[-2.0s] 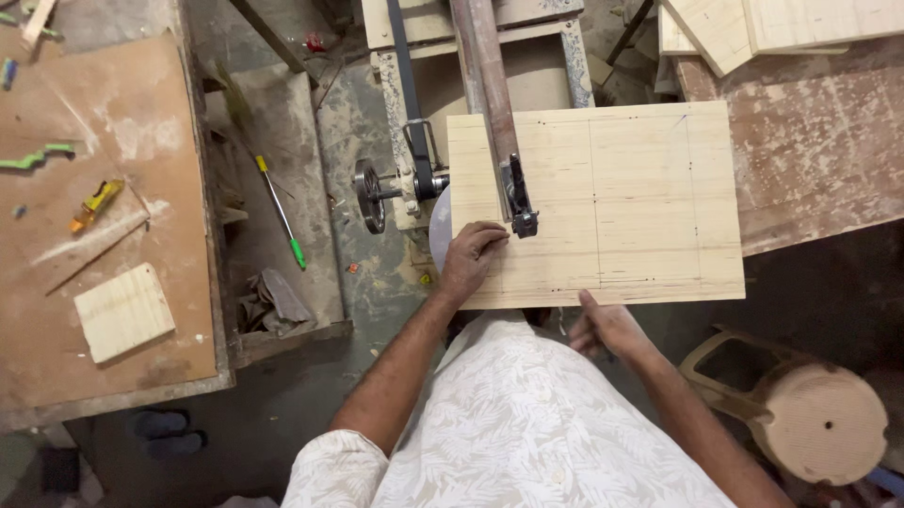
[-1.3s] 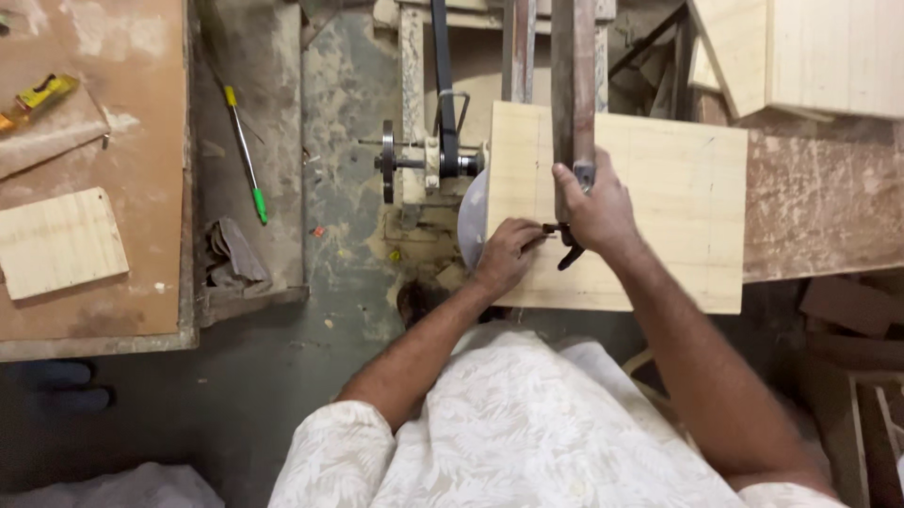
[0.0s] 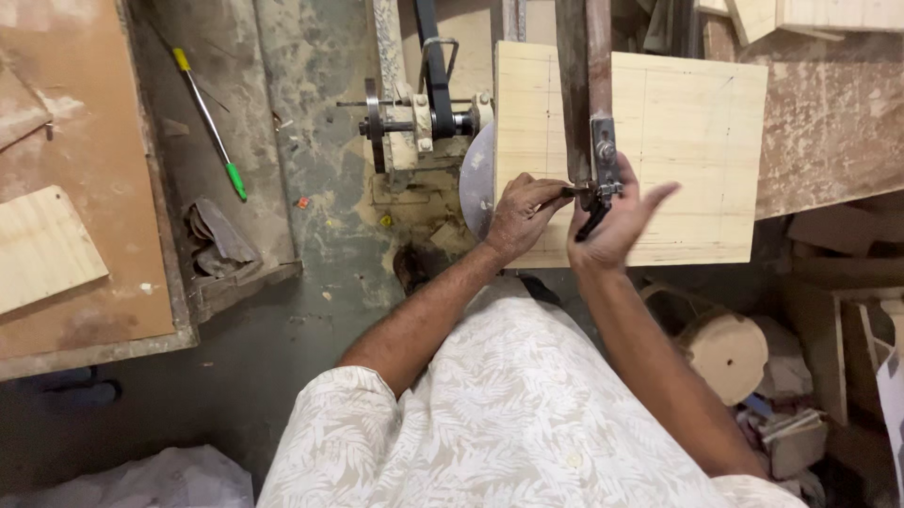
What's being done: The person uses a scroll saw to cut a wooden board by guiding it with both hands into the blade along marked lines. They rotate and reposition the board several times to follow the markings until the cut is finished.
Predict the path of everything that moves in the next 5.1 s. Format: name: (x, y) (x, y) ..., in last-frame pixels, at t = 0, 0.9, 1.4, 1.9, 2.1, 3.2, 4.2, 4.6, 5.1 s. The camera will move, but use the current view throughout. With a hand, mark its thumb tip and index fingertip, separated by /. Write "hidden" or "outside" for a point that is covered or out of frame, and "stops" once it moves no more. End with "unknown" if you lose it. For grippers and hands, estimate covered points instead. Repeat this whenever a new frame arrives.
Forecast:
large pale wooden board with marked lines: (627, 158) (689, 140) (667, 144) (648, 130) (651, 128) (660, 124) (657, 131) stops
left hand: (568, 200)/(570, 191) (553, 191)/(574, 146) (525, 182)/(539, 138) (525, 178)/(503, 147) (529, 176)/(507, 143) stops
right hand: (680, 189)/(613, 155) (661, 246)/(661, 230) (673, 243)/(667, 230) (734, 200)/(712, 192) (738, 200)/(711, 190) (751, 198)/(714, 189) (747, 204)/(711, 196) stops

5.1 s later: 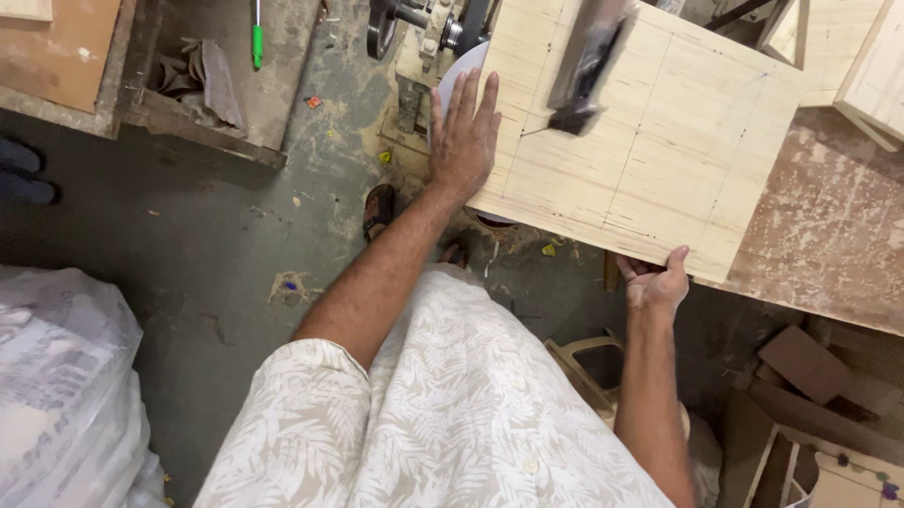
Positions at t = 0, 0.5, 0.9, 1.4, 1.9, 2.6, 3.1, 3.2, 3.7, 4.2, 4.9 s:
large pale wooden board with marked lines: (633, 130) (633, 130) (639, 126) (638, 128) (642, 122) (642, 118) (646, 114) stops
left hand: (497, 118)/(489, 73) (498, 117)/(490, 73) (498, 118)/(491, 75) (500, 117)/(492, 74) (500, 115)/(492, 73) (501, 112)/(493, 70) (502, 109)/(495, 65) (502, 109)/(494, 66) (503, 107)/(497, 64) stops
right hand: (688, 249)/(664, 236) (690, 249)/(666, 236) (695, 245)/(669, 233) (694, 247)/(669, 235) (699, 245)/(673, 236) (701, 239)/(676, 229) stops

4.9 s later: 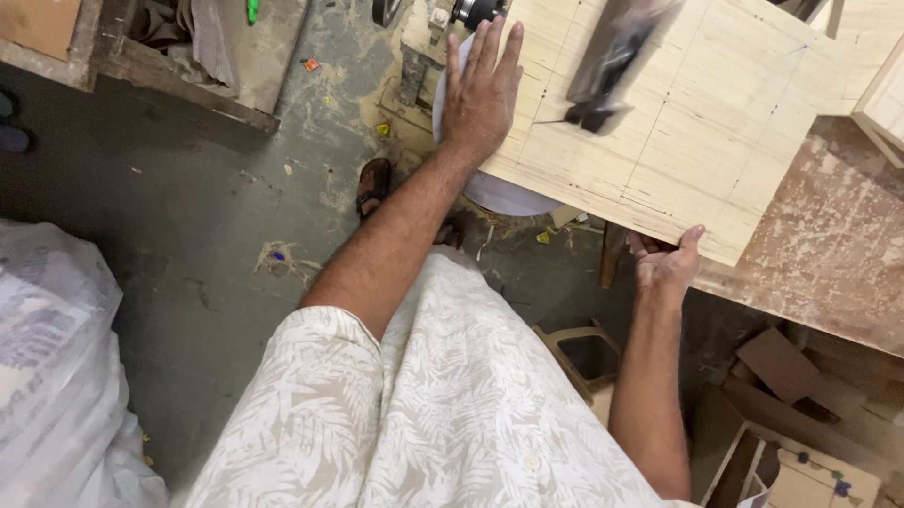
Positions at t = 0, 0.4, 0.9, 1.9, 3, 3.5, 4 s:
large pale wooden board with marked lines: (658, 93) (662, 91) (661, 90) (662, 84) (665, 74) stops
right hand: (705, 230)/(680, 220) (708, 224)/(683, 210) (711, 221)/(686, 209) (707, 222)/(684, 208) (709, 219)/(688, 214) (716, 210)/(692, 197) (714, 212)/(691, 205)

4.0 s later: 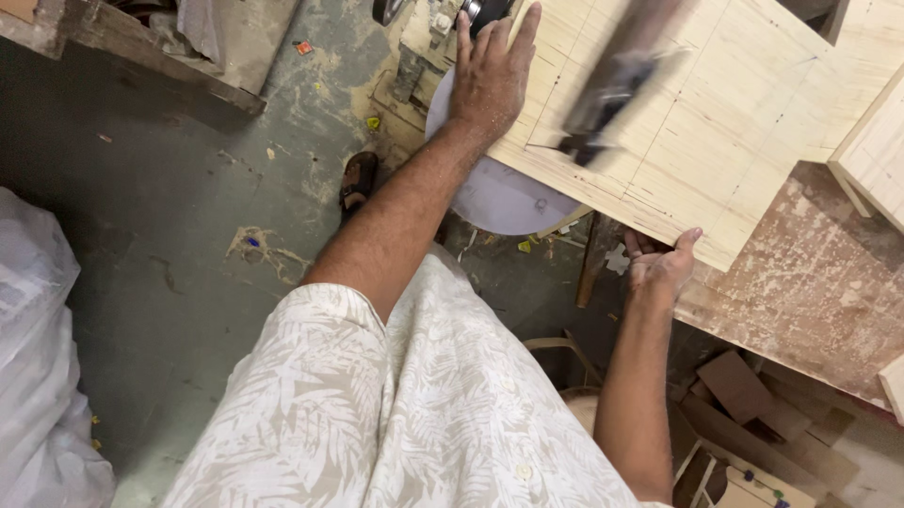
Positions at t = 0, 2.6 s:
large pale wooden board with marked lines: (667, 90) (669, 165)
left hand: (527, 54)/(531, 4) (536, 46)/(533, 32)
right hand: (700, 234)/(678, 225) (708, 294)/(678, 310)

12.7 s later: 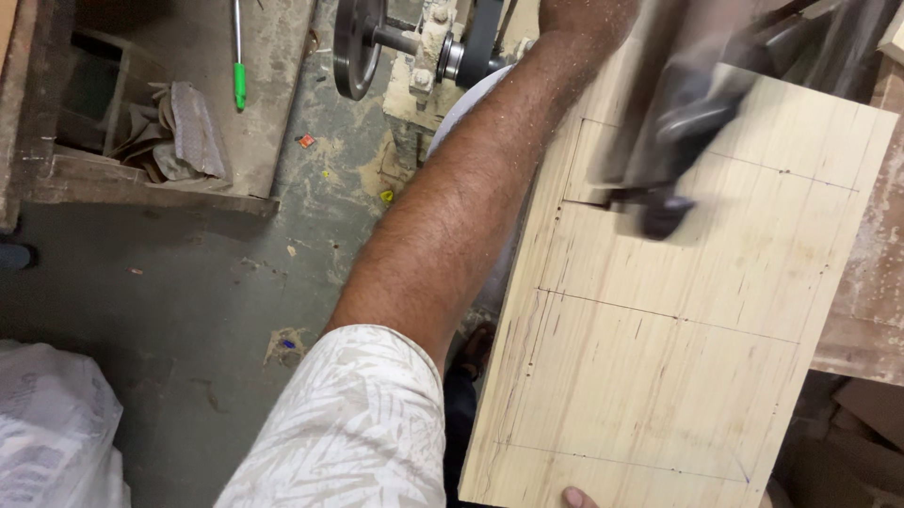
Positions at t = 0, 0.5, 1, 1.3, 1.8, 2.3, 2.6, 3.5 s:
large pale wooden board with marked lines: (692, 289) (689, 290) (699, 235) (676, 83) (450, 81) (571, 37) (649, 46) (639, 70)
left hand: outside/(610, 6) outside/(611, 12) (624, 8)/(566, 30) (489, 92)/(436, 114) (459, 263)/(442, 245) (410, 144)/(401, 140) (413, 91)/(411, 110) (461, 122)/(400, 91)

